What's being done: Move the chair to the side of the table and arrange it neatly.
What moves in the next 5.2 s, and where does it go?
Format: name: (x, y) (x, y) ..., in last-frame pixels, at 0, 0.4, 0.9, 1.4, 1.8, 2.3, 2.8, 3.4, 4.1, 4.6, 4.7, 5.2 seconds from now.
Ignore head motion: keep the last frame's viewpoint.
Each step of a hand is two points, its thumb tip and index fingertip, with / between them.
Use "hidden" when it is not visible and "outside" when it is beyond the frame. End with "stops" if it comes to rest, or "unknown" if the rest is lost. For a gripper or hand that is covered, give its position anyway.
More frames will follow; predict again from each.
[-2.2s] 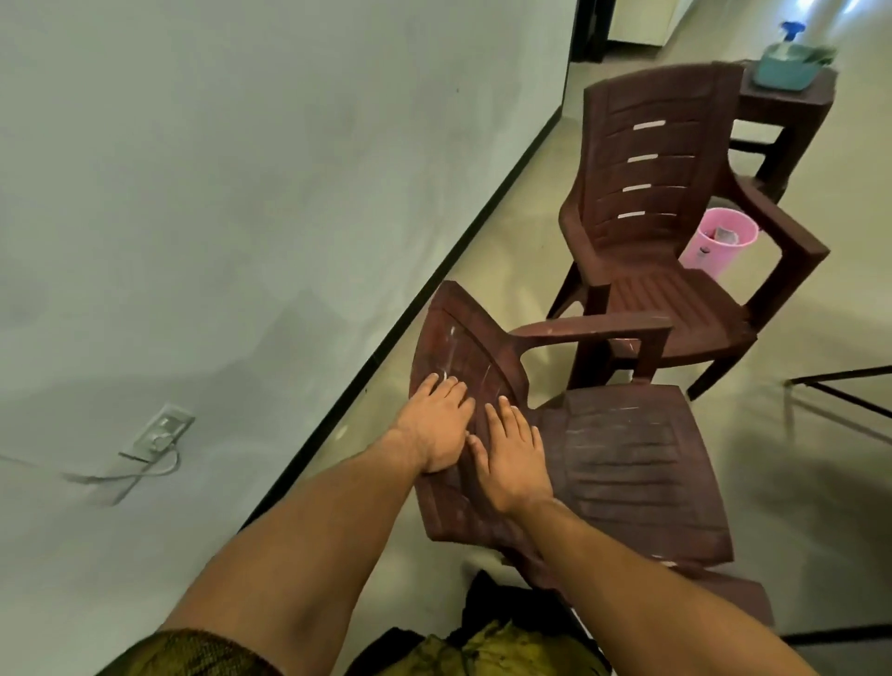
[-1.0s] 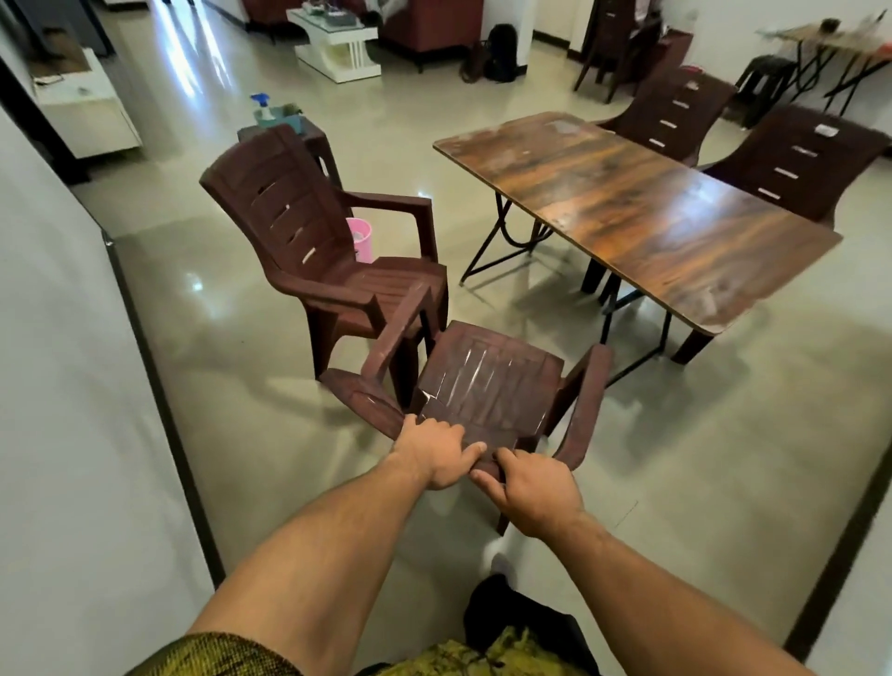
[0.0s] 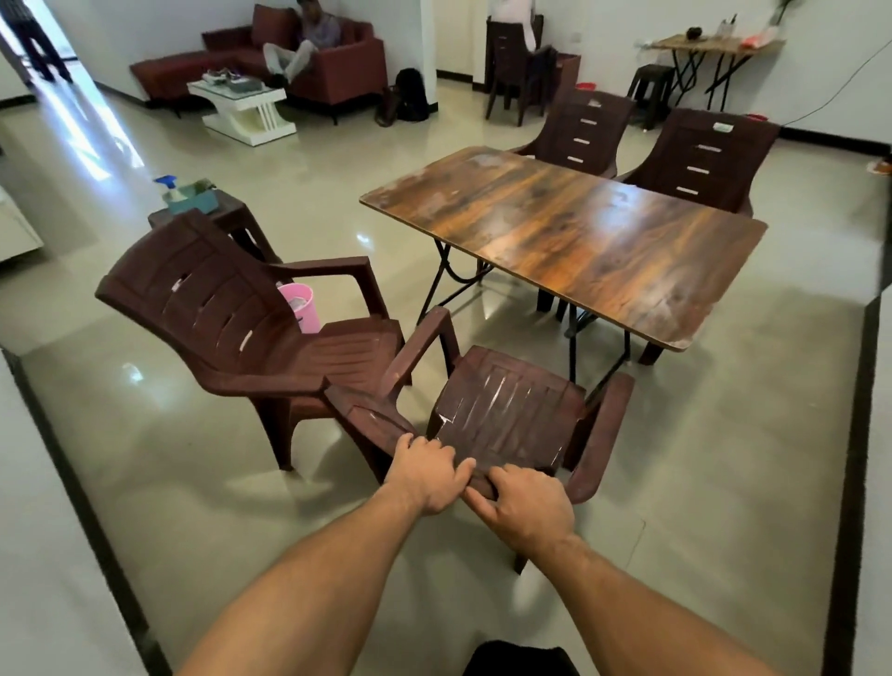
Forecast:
dark brown plastic armchair: (279, 348) (279, 348) (279, 348) (279, 348) (279, 348) (279, 348) (294, 345) (261, 350) (285, 308) (309, 306) (318, 312) (343, 318)
left hand: (467, 457)/(443, 462) (476, 423)/(449, 429) (469, 428)/(445, 432) (343, 390)/(356, 361) (264, 346)/(272, 321) (177, 279)/(181, 264) (151, 260)/(162, 260) (92, 269)/(111, 273) (154, 263)/(184, 253) (186, 258)/(212, 243) (192, 269)/(219, 253) (221, 273)/(241, 263)
right hand: (463, 486)/(495, 487) (467, 457)/(500, 463) (447, 448)/(492, 452) (364, 407)/(411, 388) (269, 340)/(308, 317) (178, 280)/(204, 271) (132, 269)/(149, 271) (53, 293)/(87, 282) (185, 274)/(192, 275) (215, 266)/(220, 272) (223, 276)/(228, 281) (247, 286)/(252, 288)

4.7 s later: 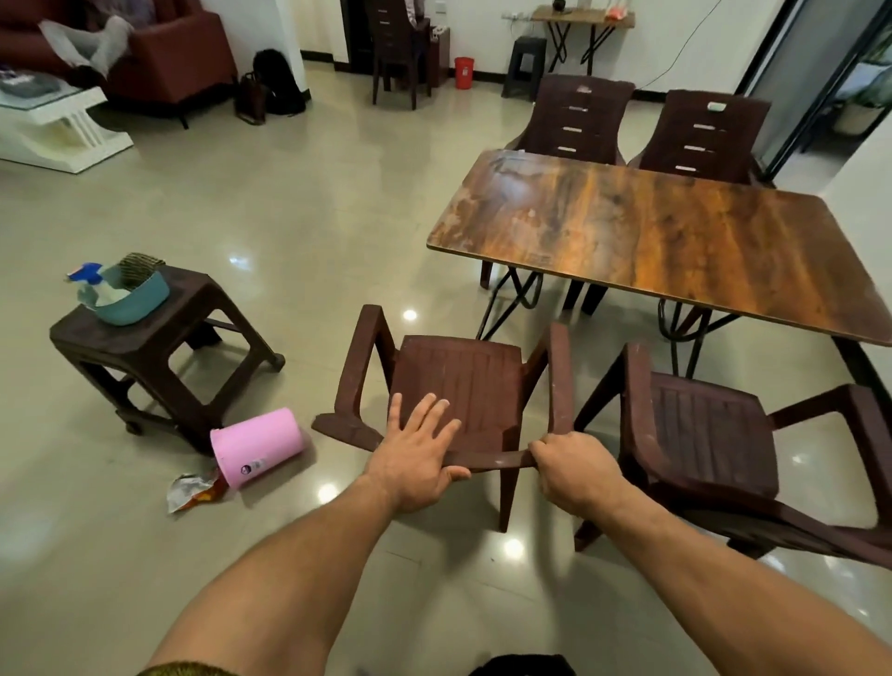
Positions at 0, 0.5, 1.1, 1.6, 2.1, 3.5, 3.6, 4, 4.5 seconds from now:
dark brown plastic armchair: (453, 411) (492, 406) (486, 387) (494, 385) (496, 382) (495, 373) (495, 372) (498, 374) (511, 364)
left hand: (469, 465)/(455, 414) (501, 449)/(488, 415) (482, 419)/(470, 378) (497, 422)/(485, 386) (504, 422)/(479, 409) (493, 409)/(474, 398) (488, 406)/(468, 399) (502, 414)/(480, 407) (509, 400)/(492, 390)
right hand: (539, 459)/(536, 462) (581, 462)/(569, 457) (523, 432)/(540, 428) (544, 437)/(558, 431) (561, 429)/(559, 399) (539, 413)/(543, 397) (534, 413)/(536, 398) (554, 415)/(554, 397) (562, 406)/(560, 390)

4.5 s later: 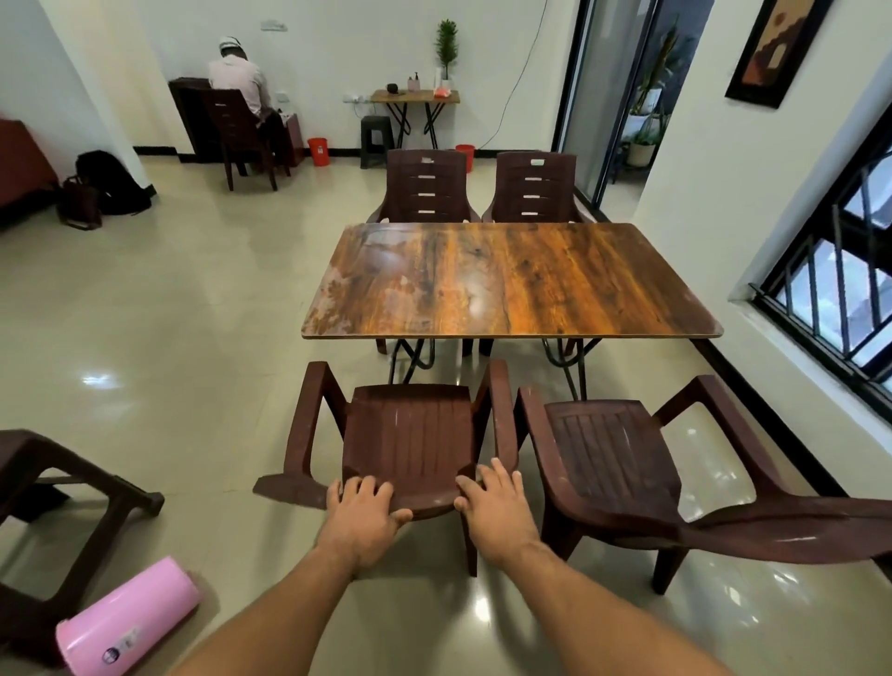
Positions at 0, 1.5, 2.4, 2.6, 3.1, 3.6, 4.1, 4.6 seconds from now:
dark brown plastic armchair: (623, 481) (701, 454) (706, 445) (708, 444) (712, 441) (685, 442) (636, 433) (635, 432)
dark brown plastic armchair: (406, 456) (546, 447) (546, 447) (546, 447) (546, 447) (519, 447) (459, 435) (455, 435)
left hand: (408, 503)/(390, 492) (727, 482)/(696, 494) (728, 492)/(672, 469) (731, 491)/(675, 467) (721, 483)/(667, 448) (616, 470)/(555, 426) (502, 474)/(506, 474) (507, 476)/(510, 470)
right hand: (462, 492)/(459, 472) (745, 496)/(739, 499) (788, 490)/(763, 477) (792, 491)/(769, 477) (785, 484)/(763, 459) (682, 507)/(670, 473) (652, 477)/(635, 468) (632, 479)/(631, 465)

